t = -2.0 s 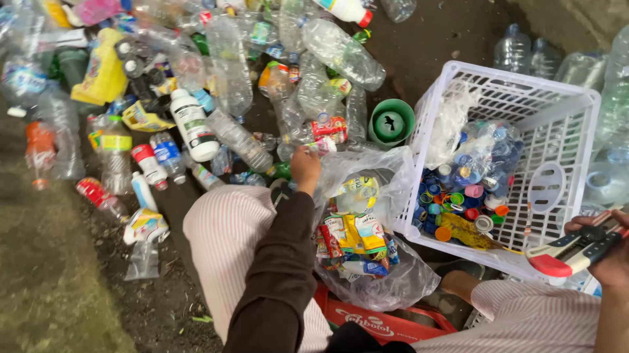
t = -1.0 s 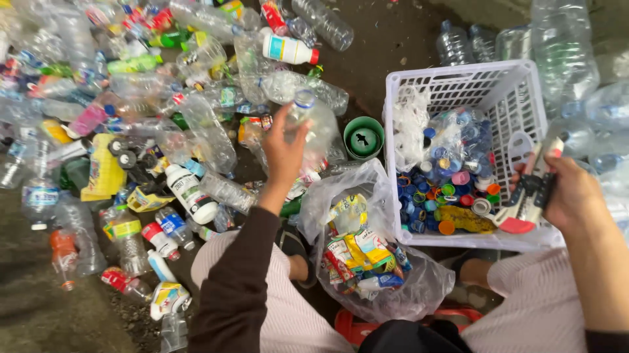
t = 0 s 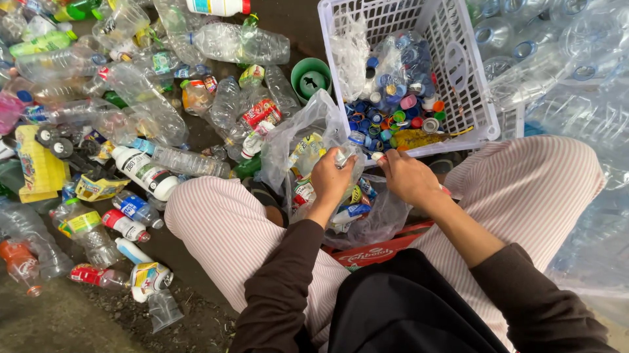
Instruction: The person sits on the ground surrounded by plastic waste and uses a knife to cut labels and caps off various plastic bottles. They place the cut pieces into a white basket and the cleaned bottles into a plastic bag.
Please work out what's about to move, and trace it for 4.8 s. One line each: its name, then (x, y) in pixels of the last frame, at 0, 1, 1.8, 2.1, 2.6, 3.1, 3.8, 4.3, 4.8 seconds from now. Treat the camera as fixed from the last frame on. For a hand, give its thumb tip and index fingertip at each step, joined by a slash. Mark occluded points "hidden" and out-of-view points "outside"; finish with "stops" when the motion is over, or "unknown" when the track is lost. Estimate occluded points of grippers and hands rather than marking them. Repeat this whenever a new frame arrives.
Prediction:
red, white and black utility knife: (381, 158) (404, 178) (391, 167) (414, 144) (414, 127) (389, 147) (398, 160) (389, 161) (385, 162)
large clear plastic bottle: (344, 172) (345, 181) (342, 192) (338, 185) (360, 199) (366, 184) (365, 186) stops
left hand: (356, 158)/(343, 154) (355, 157)/(343, 156) (351, 151)/(344, 150) (346, 153)/(337, 151) (376, 189)/(370, 180) (374, 172)/(365, 141) (383, 168)/(369, 149) (358, 165)/(360, 146) (369, 172)/(359, 151)
right hand: (381, 161)/(391, 163) (373, 166)/(390, 162) (364, 158)/(382, 152) (376, 144)/(382, 125) (405, 111)/(418, 117) (374, 167)/(379, 152) (377, 176)/(386, 165) (373, 177)/(375, 157) (372, 177)/(370, 155)

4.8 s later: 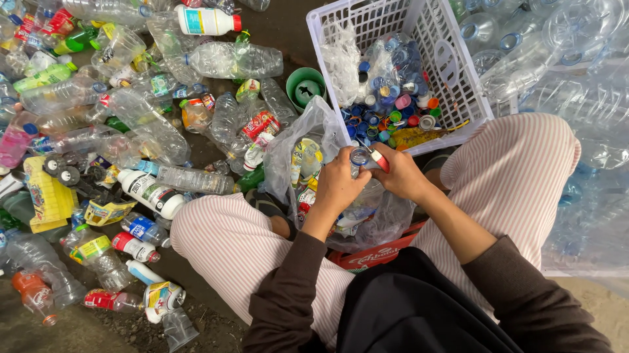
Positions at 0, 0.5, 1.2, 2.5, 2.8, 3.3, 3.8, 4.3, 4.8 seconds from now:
red, white and black utility knife: (379, 160) (376, 161) (374, 157) (376, 166) (379, 167) (404, 191) (387, 199) (372, 183) (391, 195)
large clear plastic bottle: (360, 186) (359, 186) (343, 183) (344, 182) (347, 185) (346, 202) (343, 207) stops
left hand: (365, 171)/(354, 151) (355, 173)/(351, 149) (351, 166)/(338, 143) (353, 166)/(341, 161) (355, 172)/(345, 165) (354, 179)/(342, 179) stops
right hand: (369, 175)/(365, 155) (367, 177)/(364, 158) (368, 158)/(376, 147) (374, 165)/(379, 161) (379, 163)/(384, 168) (370, 176)/(382, 177) (355, 178)/(375, 174) (358, 178)/(371, 179) (358, 177)/(376, 168)

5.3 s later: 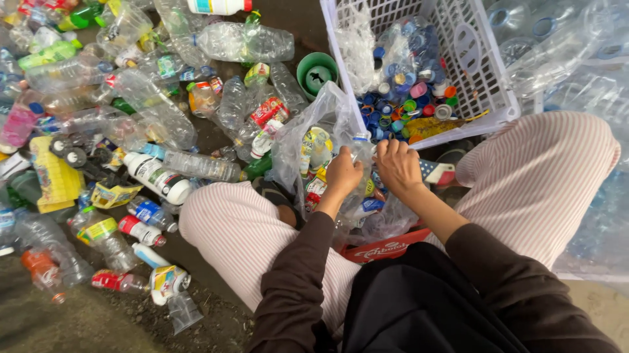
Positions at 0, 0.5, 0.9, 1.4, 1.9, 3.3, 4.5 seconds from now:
red, white and black utility knife: (421, 170) (422, 167) (424, 168) (425, 167) (411, 162) (456, 118) (482, 128)
large clear plastic bottle: (354, 188) (356, 174) (358, 171) (357, 170) (354, 169) (355, 150) outside
left hand: (359, 163)/(350, 159) (365, 167)/(354, 153) (365, 168)/(355, 156) (364, 170)/(355, 156) (364, 168)/(355, 156) (364, 140)/(353, 126) (285, 101)/(293, 100)
right hand: (375, 155)/(390, 140) (375, 158)/(390, 146) (375, 158)/(391, 147) (375, 157)/(390, 149) (379, 157)/(391, 150) (440, 93)/(447, 83) (506, 55)/(497, 61)

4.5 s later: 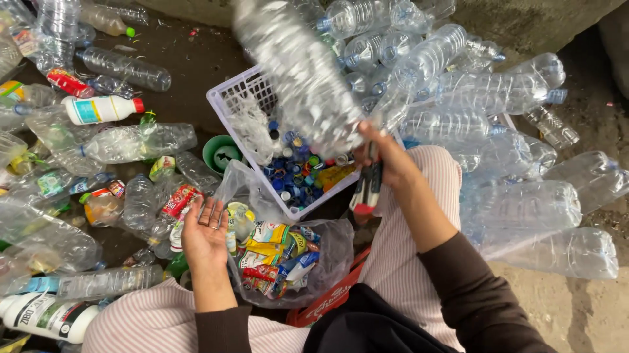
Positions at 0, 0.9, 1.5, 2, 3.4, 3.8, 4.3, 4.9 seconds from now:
red, white and black utility knife: (370, 178) (433, 96) (355, 187) (346, 183) (306, 222) (318, 238) (314, 245) (287, 242)
small white milk bottle with red ring: (181, 231) (181, 231) (181, 231) (181, 231) (253, 204) (262, 231) (256, 239) (260, 239)
milk bottle label with black inside: hidden hidden hidden hidden (255, 212) (265, 240) (257, 250) (261, 251)
left hand: (191, 204)/(200, 198) (228, 218)/(226, 211) (241, 244)/(220, 244) (224, 226)/(227, 224) (251, 237)/(264, 222) (213, 230)/(243, 201) (217, 232)/(239, 212) (232, 232)/(240, 212)
right hand: (363, 124)/(359, 127) (444, 44)/(444, 53) (342, 151)/(333, 153) (328, 153)/(323, 152) (276, 211)/(266, 187) (283, 240)/(273, 211) (291, 232)/(290, 220) (276, 247)/(280, 236)

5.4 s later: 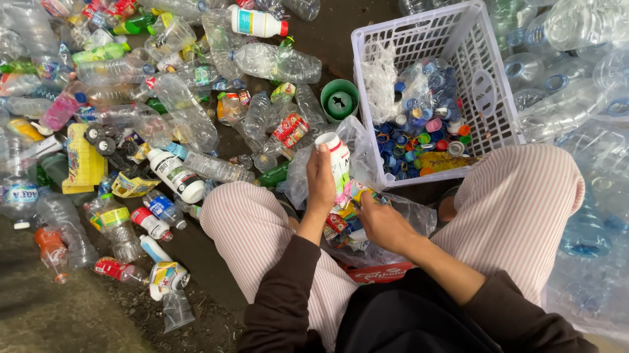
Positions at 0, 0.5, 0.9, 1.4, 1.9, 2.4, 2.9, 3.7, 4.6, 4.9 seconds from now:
red, white and black utility knife: (374, 201) (380, 207) (385, 196) (389, 186) (398, 193) (402, 180) (400, 180) (404, 189) (396, 176) (397, 175)
small white milk bottle with red ring: (337, 170) (337, 169) (338, 172) (353, 180) (354, 179) (364, 173) (365, 171) (366, 191) (348, 194) (353, 188)
milk bottle label with black inside: (339, 174) (339, 173) (343, 176) (355, 184) (358, 182) (365, 175) (373, 170) (383, 167) stops
left hand: (323, 146)/(340, 141) (307, 143)/(330, 139) (307, 145)/(331, 141) (326, 147)/(349, 151) (366, 169)/(344, 151) (364, 163)/(347, 147) (353, 171)/(349, 149) (343, 162)/(354, 166) (367, 199)/(360, 181) (367, 185)/(358, 185)
right hand: (360, 213)/(365, 209) (375, 214)/(379, 205) (365, 199)/(374, 183) (376, 183)/(380, 179) (374, 184)/(382, 169) (386, 178)/(389, 173) (382, 181)/(391, 171) (379, 181)/(381, 166) (378, 173)/(388, 172) (374, 178)/(384, 168)

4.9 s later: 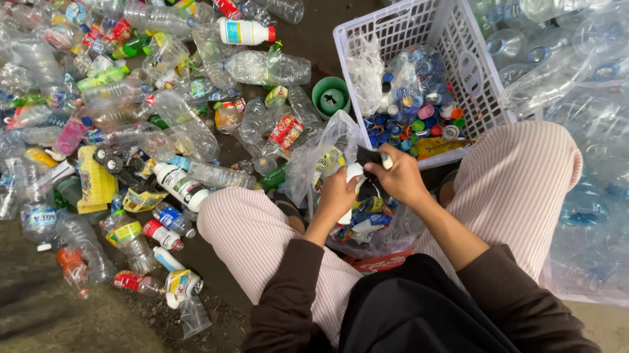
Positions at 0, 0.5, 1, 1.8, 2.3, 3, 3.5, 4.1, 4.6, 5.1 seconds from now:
red, white and black utility knife: (388, 165) (436, 156) (382, 180) (379, 171) (407, 167) (376, 183) (393, 190) (389, 169) (384, 171) (418, 200)
small white milk bottle with red ring: (349, 182) (330, 189) (309, 181) (348, 195) (349, 192) (352, 194) (345, 183) (353, 180) (356, 177) (360, 177)
milk bottle label with black inside: (369, 161) (395, 157) (359, 197) (364, 228) stops
left hand: (361, 178)/(353, 179) (334, 177)/(329, 173) (310, 166)/(299, 161) (356, 180)/(345, 170) (352, 176)/(335, 165) (356, 180)/(330, 162) (349, 170)/(338, 154) (358, 168)/(347, 159) (361, 165)/(351, 156) (364, 169)/(353, 159)
right hand: (366, 170)/(375, 160) (408, 132)/(419, 130) (375, 186)/(378, 179) (362, 167)/(361, 165) (369, 175)/(362, 170) (361, 176)/(361, 178) (395, 159)/(403, 161) (381, 165)/(391, 161) (381, 170)/(390, 169) (374, 175)/(389, 173)

